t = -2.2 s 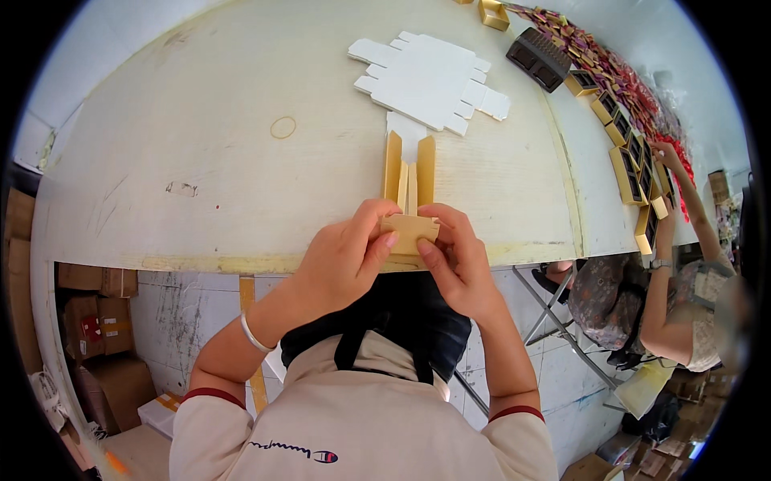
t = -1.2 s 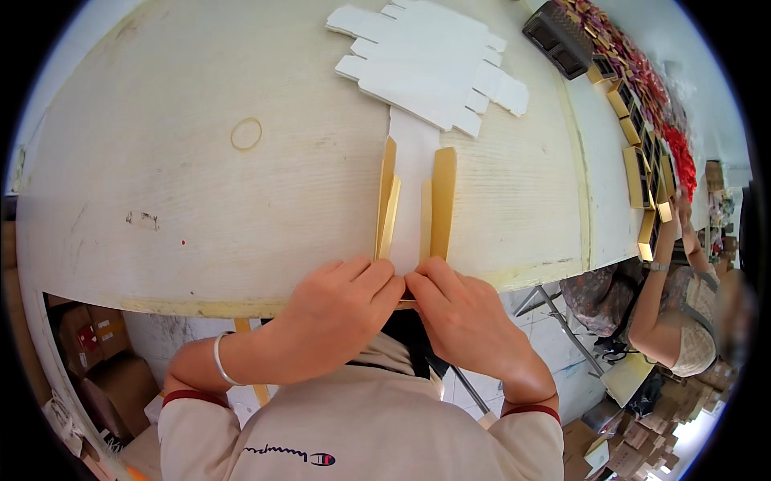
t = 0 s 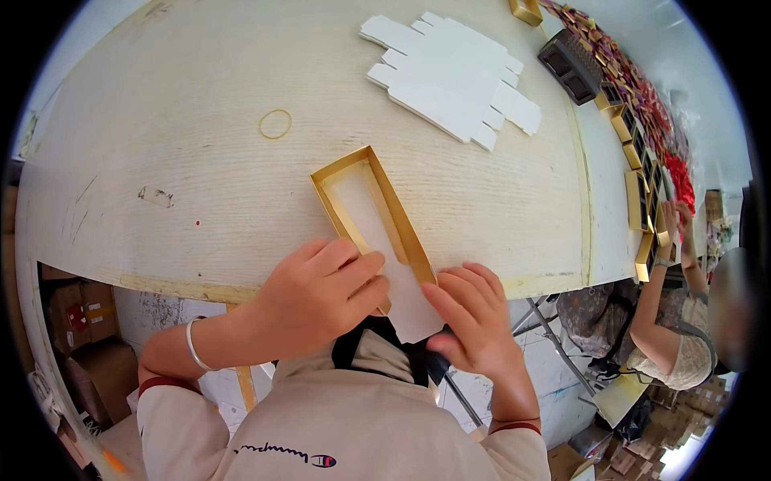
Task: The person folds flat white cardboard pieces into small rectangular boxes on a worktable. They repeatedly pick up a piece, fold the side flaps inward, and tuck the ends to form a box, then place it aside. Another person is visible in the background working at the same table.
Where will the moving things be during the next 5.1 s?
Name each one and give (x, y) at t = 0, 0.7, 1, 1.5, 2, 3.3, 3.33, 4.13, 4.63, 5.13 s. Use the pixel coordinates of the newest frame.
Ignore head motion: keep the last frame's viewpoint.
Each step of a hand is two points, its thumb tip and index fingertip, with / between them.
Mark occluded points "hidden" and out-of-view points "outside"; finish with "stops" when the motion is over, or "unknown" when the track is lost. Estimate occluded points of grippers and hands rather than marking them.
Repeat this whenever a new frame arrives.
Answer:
gold and white cardboard box: (376, 234) (381, 216) (384, 222) (384, 216) (394, 210) (599, 33) (579, 23) stops
white and gold cardboard box blank: (449, 75) (449, 75) (449, 75) (449, 75) (449, 75) (449, 75) (449, 75) (460, 123) (390, 231) (386, 254)
left hand: (362, 312)/(370, 290) (363, 276)/(375, 269) (356, 281)/(381, 265) (386, 311)/(380, 266) (367, 280)/(368, 263) (335, 291)/(327, 267) (333, 290)/(328, 268) (342, 270)/(353, 251) (359, 291)/(369, 273) (369, 313)/(376, 289)
right hand: (423, 330)/(424, 286) (401, 282)/(406, 266) (426, 312)/(417, 311) (403, 286)/(400, 263) (402, 276)/(393, 255) (608, 59)/(631, 24) (571, 73)/(595, 29) (486, 235)/(483, 220) (421, 285)/(423, 271) (425, 308)/(413, 291)

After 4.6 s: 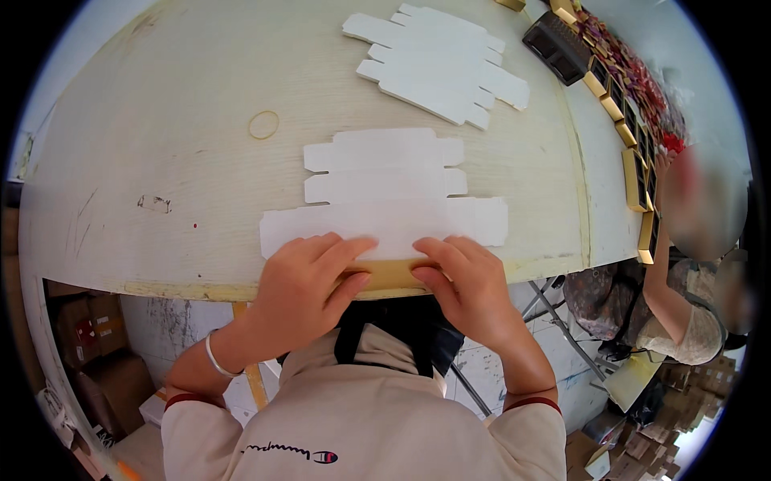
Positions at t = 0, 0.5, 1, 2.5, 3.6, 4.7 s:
white and gold cardboard box blank: (384, 222) (382, 245) (390, 225) (382, 244) (377, 255) (381, 231)
left hand: (357, 283)/(365, 264) (368, 305)/(374, 280) (361, 272)/(390, 246) (361, 295)/(375, 266) (350, 267)/(347, 254) (325, 294)/(341, 281)
right hand: (419, 275)/(419, 260) (425, 297)/(411, 280) (408, 289)/(398, 259) (403, 303)/(405, 267) (410, 263)/(424, 260) (414, 276)/(397, 266)

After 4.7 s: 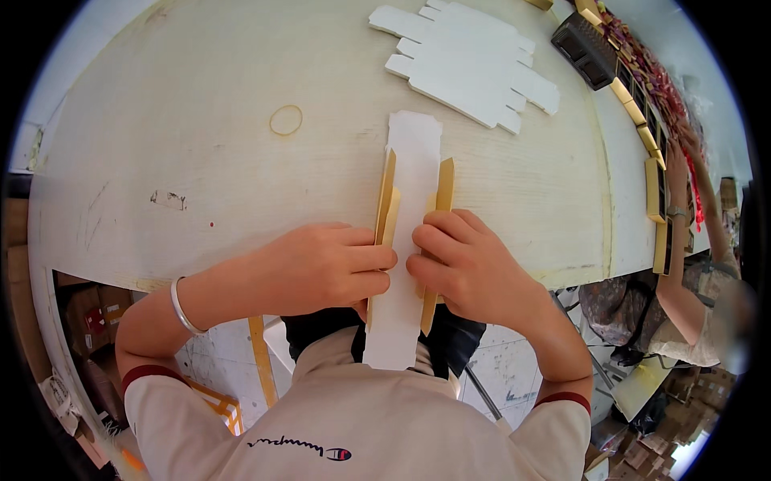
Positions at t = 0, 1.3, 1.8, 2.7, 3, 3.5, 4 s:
white and gold cardboard box blank: (406, 234) (398, 234) (398, 234) (407, 233) (410, 231) (406, 228) (422, 246)
left hand: (346, 297)/(365, 285) (391, 301)/(405, 297) (398, 325)/(401, 292) (393, 312)/(396, 297) (387, 307)/(384, 298) (392, 319)/(381, 312) (371, 328)/(366, 291)
right hand: (438, 281)/(422, 271) (433, 314)/(418, 311) (422, 307)/(416, 288) (423, 307)/(416, 291) (414, 314)/(415, 299) (425, 316)/(404, 302) (391, 328)/(399, 297)

